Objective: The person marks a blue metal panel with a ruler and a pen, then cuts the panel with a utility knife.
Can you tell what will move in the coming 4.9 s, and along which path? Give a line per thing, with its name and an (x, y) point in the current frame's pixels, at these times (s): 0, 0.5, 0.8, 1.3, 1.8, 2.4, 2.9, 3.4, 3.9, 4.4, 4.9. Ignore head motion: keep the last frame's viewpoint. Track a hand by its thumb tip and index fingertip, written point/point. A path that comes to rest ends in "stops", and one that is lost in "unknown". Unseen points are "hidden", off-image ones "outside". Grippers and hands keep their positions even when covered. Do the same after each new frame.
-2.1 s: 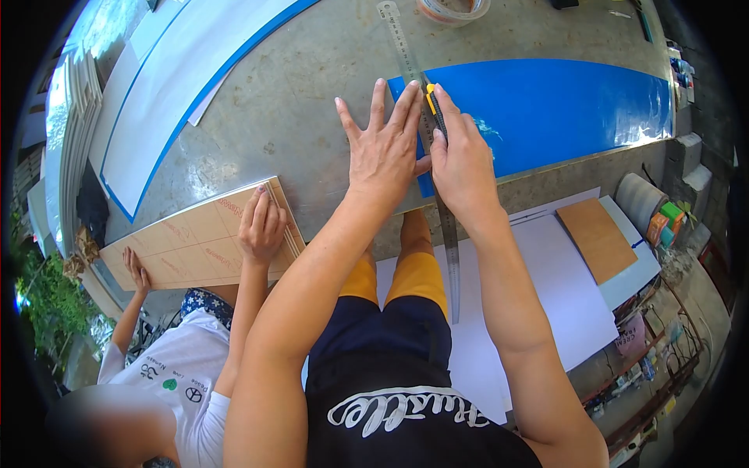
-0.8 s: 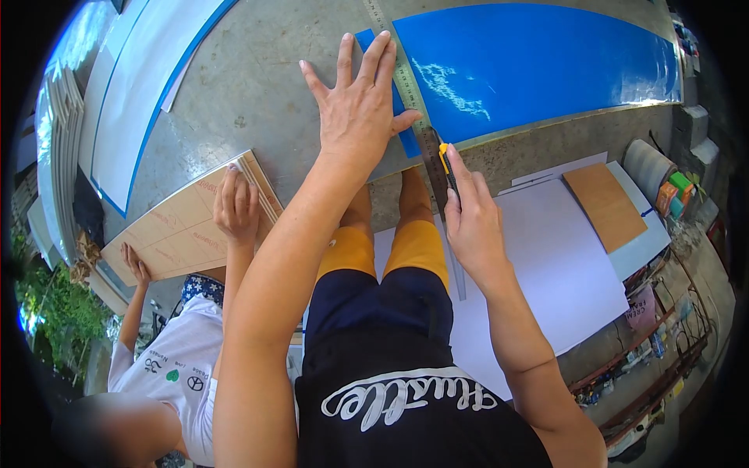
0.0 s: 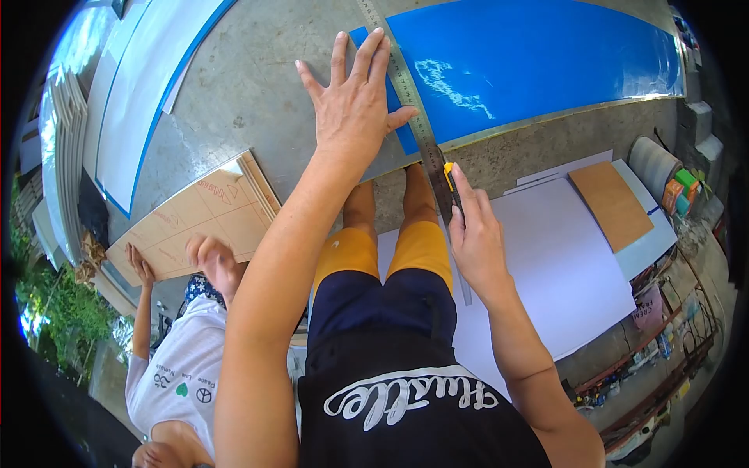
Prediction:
yellow and black utility knife: (453, 185) (476, 215) (466, 224) (458, 229) stops
long steel ruler: (423, 129) (422, 131) (423, 140) (415, 145) stops
left hand: (412, 111)/(383, 42) (414, 111)/(384, 41) (411, 116)/(380, 41) (405, 123)/(367, 47) (408, 124)/(374, 51) stops
right hand: (457, 213)/(458, 165) (462, 218)/(468, 205) (453, 227)/(460, 213) (446, 231)/(452, 217) (448, 225)/(453, 213) unknown

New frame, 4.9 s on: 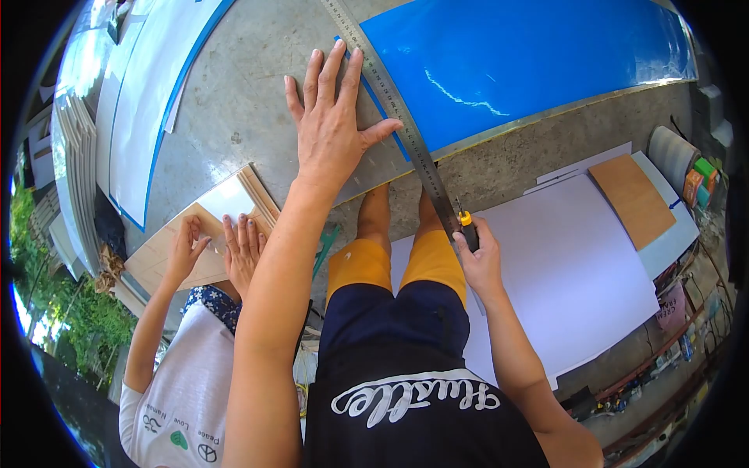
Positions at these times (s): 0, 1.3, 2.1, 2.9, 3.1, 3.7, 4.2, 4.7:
yellow and black utility knife: (468, 230) (484, 232) (505, 272) (505, 259) (509, 283) (510, 290) (513, 283) (512, 295)
long steel ruler: (415, 146) (412, 142) (406, 172) (407, 165) (397, 200) (408, 173) stops
right hand: (457, 232)/(462, 218) (476, 239)/(483, 219) (489, 286)/(507, 246) (490, 277)/(511, 232) (488, 304)/(515, 253) (495, 309)/(519, 257) (498, 301)/(521, 250) (503, 311)/(521, 255)

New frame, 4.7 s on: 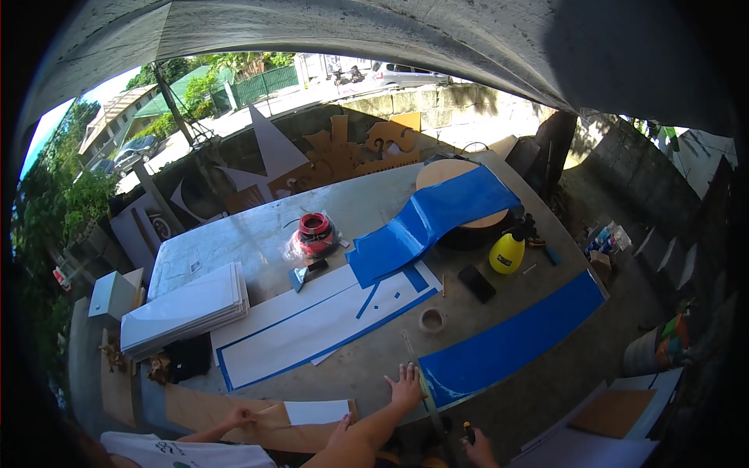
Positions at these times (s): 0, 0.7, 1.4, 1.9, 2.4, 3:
right hand: (464, 431)/(472, 424) (456, 439)/(464, 423) (454, 440)/(460, 430) (454, 441)/(459, 432) (452, 439)/(457, 430) (460, 432)/(464, 425)

